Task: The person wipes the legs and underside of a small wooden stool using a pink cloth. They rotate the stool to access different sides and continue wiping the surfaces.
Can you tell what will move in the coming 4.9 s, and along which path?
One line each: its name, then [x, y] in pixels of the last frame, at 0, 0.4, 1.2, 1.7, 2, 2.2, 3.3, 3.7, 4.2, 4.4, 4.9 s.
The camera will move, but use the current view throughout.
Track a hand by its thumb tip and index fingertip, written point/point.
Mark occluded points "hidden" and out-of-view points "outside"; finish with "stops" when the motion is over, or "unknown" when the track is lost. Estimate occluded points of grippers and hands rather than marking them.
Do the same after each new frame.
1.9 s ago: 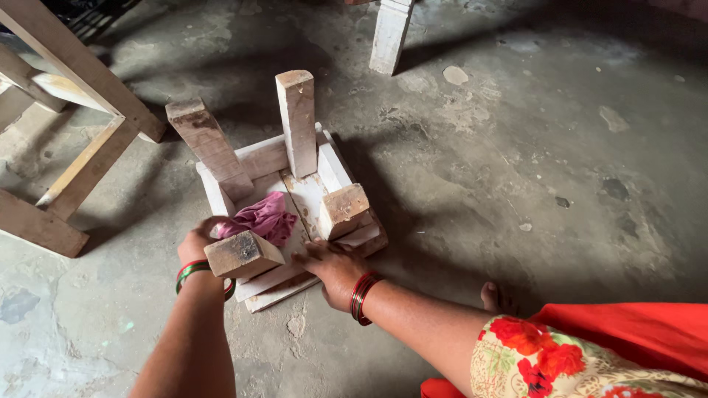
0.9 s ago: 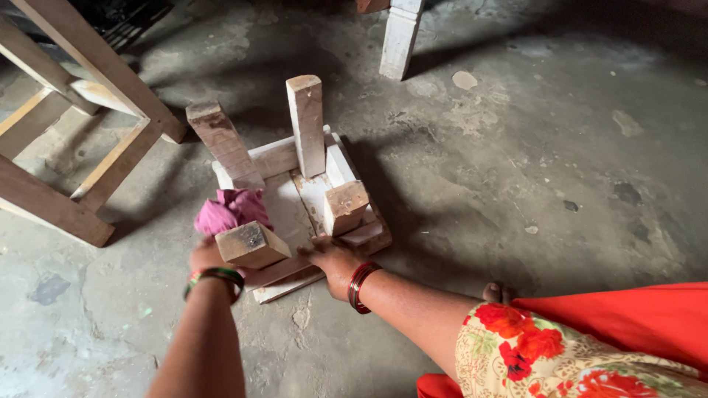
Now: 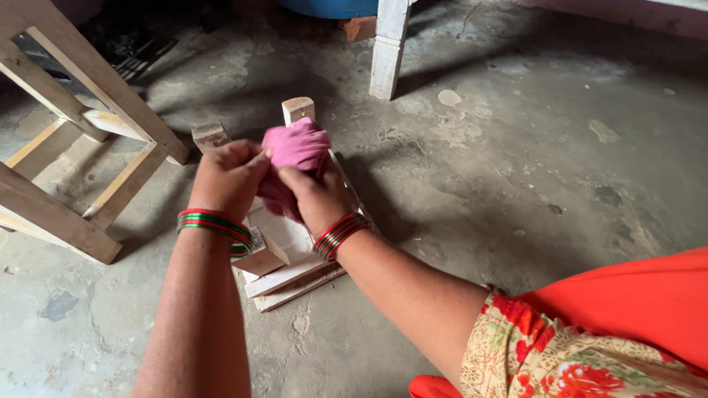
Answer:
pink cloth: [294, 151] [271, 236] [282, 227] [265, 209] [276, 210] [220, 211] [227, 261] [255, 278] [247, 269] [239, 271] [263, 270]
small white wooden stool: [293, 227] [293, 227] [293, 227] [293, 227] [293, 227] [293, 227] [291, 208] [298, 208] stops
left hand: [266, 157]/[269, 157] [227, 183]/[239, 185] [212, 191]/[224, 189] [206, 191]/[217, 188] [189, 199]/[208, 198] [171, 207]/[198, 198] [251, 272]/[224, 273] [250, 270]/[249, 265] [217, 262]/[222, 247] [225, 263]/[232, 257] [218, 268]/[232, 265]
right hand: [278, 162]/[282, 146] [275, 230]/[268, 240] [282, 248]/[276, 213] [275, 235]/[262, 198] [277, 212]/[262, 192] [247, 197]/[224, 213] [302, 275]/[290, 253] [299, 285]/[293, 254] [267, 272]/[271, 269] [271, 259]/[265, 265] [300, 257]/[299, 254]

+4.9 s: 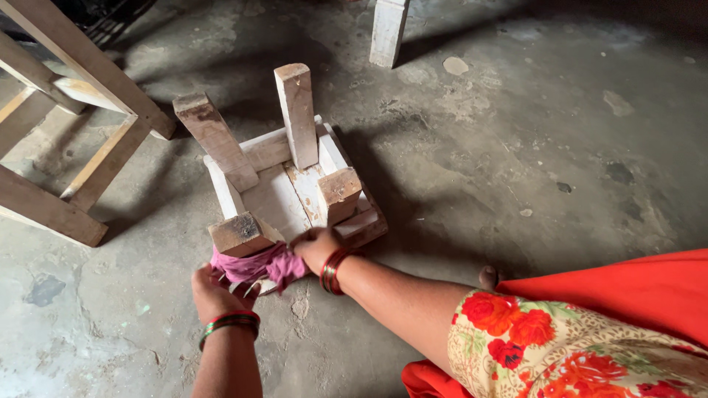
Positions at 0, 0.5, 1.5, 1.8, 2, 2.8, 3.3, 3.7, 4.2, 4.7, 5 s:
pink cloth: [258, 264] [256, 267] [300, 77] [381, 31] [451, 46] [324, 93] [314, 127] [363, 129] [347, 183] [351, 210] [338, 184]
small white wooden stool: [291, 193] [291, 193] [291, 193] [291, 193] [291, 193] [291, 193] [291, 193] [291, 193] [291, 190] [304, 177] [303, 174]
left hand: [210, 265]/[224, 260] [221, 246]/[233, 236] [239, 51]/[244, 72] [279, 47]/[300, 72] [296, 115]/[309, 131] [280, 38]/[308, 36] [281, 84]/[303, 70] [285, 121]/[299, 128] [324, 164]/[325, 166] [337, 172]/[335, 165] [339, 170]/[331, 156]
right hand: [296, 250]/[295, 246] [262, 251]/[248, 258] [322, 68]/[334, 50] outside/[423, 5] outside [343, 22]/outside [328, 152]/[283, 96] [366, 131]/[368, 98] [363, 169]/[339, 166] [357, 182]/[339, 185] [354, 173]/[345, 164]

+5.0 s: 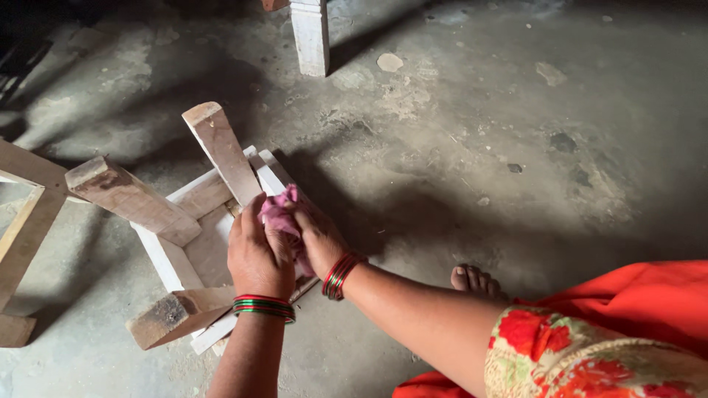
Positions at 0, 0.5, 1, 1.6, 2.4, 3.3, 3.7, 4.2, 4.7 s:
pink cloth: [281, 217] [278, 199] [313, 223] [312, 226] [292, 221] [298, 223] [279, 202] [303, 220] [304, 233]
small white wooden stool: [225, 232] [227, 227] [225, 230] [219, 232] [228, 231] [223, 232] [221, 235] [229, 233] [219, 245]
left hand: [272, 211]/[263, 195] [272, 215]/[254, 190] [270, 209]/[267, 198] [266, 210]/[266, 205] [239, 210]/[254, 192] [240, 212]/[258, 199] [234, 213]/[220, 197] [238, 216]/[211, 199] [240, 218]/[212, 201]
right hand: [295, 203]/[286, 192] [294, 198]/[284, 204] [324, 185]/[303, 194] [329, 285]/[301, 232] [299, 222]/[296, 204] [310, 222]/[292, 215] [295, 209]/[281, 199] [268, 211]/[267, 215] [259, 215]/[261, 225]

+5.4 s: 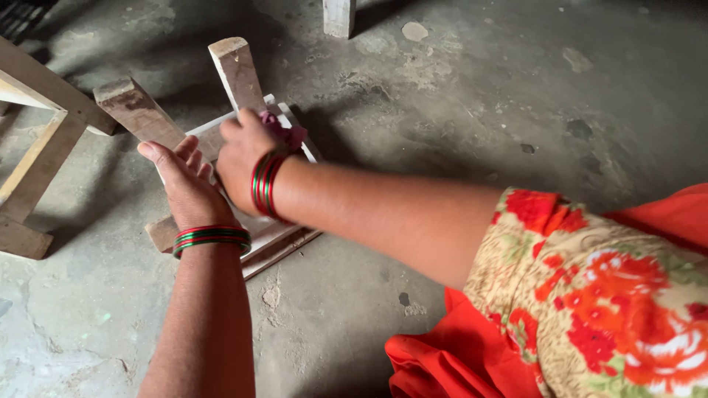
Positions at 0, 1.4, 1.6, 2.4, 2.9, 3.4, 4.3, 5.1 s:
pink cloth: [283, 130] [252, 214] [242, 181] [290, 214] [312, 182] [302, 197] [308, 188] [312, 183]
small white wooden stool: [227, 181] [241, 179] [237, 179] [227, 177] [226, 174] [223, 170] [222, 166] [223, 163]
left hand: [137, 147]/[185, 134] [199, 193]/[192, 200] [200, 193]/[193, 199] [205, 181]/[188, 185] [287, 151]/[284, 153] [281, 148]/[295, 146] [280, 131]/[283, 145] [288, 130]/[282, 144]
right hand: [242, 187]/[251, 177] [245, 244]/[245, 243] [249, 229]/[246, 221] [309, 221]/[295, 215] [324, 172]/[311, 165] [304, 174]/[291, 173] [309, 177]/[292, 174] [308, 187]/[300, 178]

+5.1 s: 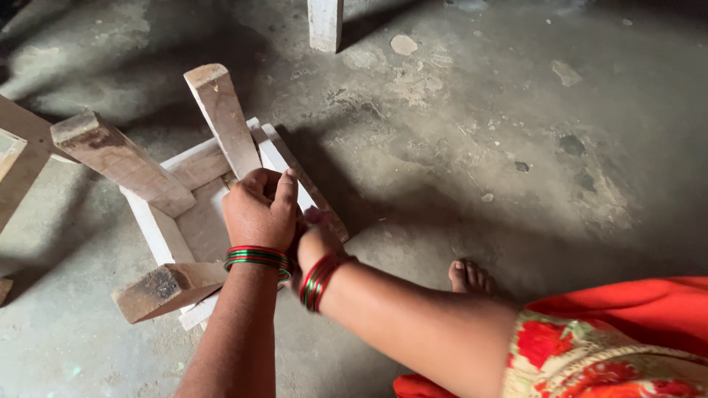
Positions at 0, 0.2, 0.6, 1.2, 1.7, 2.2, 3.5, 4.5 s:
pink cloth: [313, 218] [312, 213] [308, 216] [307, 206] [302, 198] [311, 216] [284, 175] [302, 243]
small white wooden stool: [219, 208] [220, 208] [219, 207] [224, 208] [225, 204] [228, 212] [251, 218] [241, 236]
left hand: [289, 171]/[282, 184] [288, 175]/[281, 183] [283, 179]/[283, 184] [280, 184]/[267, 172] [277, 181]/[267, 171] [300, 192]/[291, 192] [310, 240]/[294, 216] [238, 209]/[225, 224]
right hand: [308, 222]/[300, 214] [299, 219]/[290, 211] [310, 178]/[302, 175] [311, 213]/[305, 203] [321, 214]/[311, 206] [309, 210]/[302, 196] [292, 193]/[291, 161] [294, 297]/[278, 282]

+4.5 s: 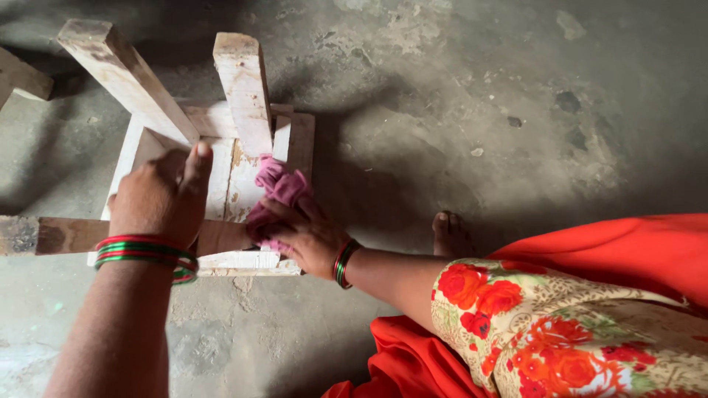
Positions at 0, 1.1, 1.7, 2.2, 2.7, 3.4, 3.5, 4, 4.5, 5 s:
pink cloth: [280, 193] [282, 148] [287, 124] [261, 57] [284, 121] [281, 134] [279, 146] [113, 39] [222, 73] [232, 116]
small white wooden stool: [212, 181] [207, 176] [205, 173] [207, 170] [207, 170] [208, 168] [207, 172] [203, 176] [194, 166] [197, 174]
left hand: [206, 151]/[196, 170] [230, 163]/[208, 185] [236, 173]/[214, 185] [237, 169]/[216, 184] [231, 167]/[215, 182] [232, 165]/[216, 179] [235, 171]/[216, 182] [241, 171]/[217, 181] [241, 166]/[218, 175] [222, 174]/[217, 182]
right hand: [272, 248]/[255, 232] [272, 195]/[281, 158] [296, 144]/[283, 132] [250, 81]/[270, 27] [287, 118]/[294, 107] [280, 146]/[281, 124] [277, 164]/[269, 139] [127, 52]/[82, 2] [208, 121]/[216, 118] [236, 172]/[247, 166]

